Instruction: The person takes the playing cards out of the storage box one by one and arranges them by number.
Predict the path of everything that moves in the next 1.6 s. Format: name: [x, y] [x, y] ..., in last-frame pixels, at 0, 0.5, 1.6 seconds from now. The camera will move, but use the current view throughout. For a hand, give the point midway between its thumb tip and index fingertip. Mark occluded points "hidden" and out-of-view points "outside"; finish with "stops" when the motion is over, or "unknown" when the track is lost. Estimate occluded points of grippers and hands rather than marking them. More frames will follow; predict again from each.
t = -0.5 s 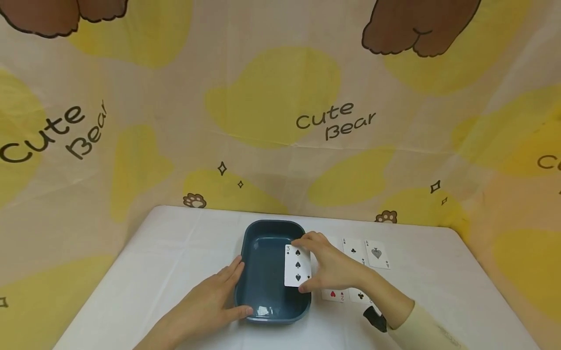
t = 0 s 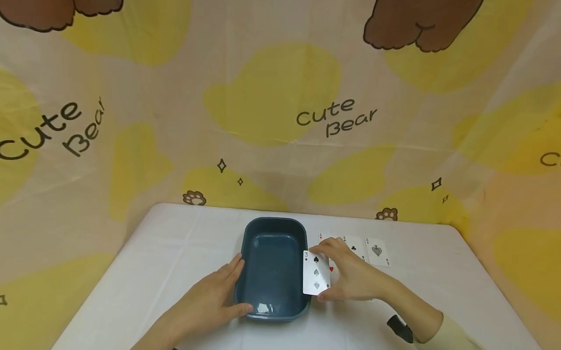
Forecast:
three of spades playing card: [316, 273] [334, 297] [337, 323]
right hand: [310, 276] [328, 301] [327, 326]

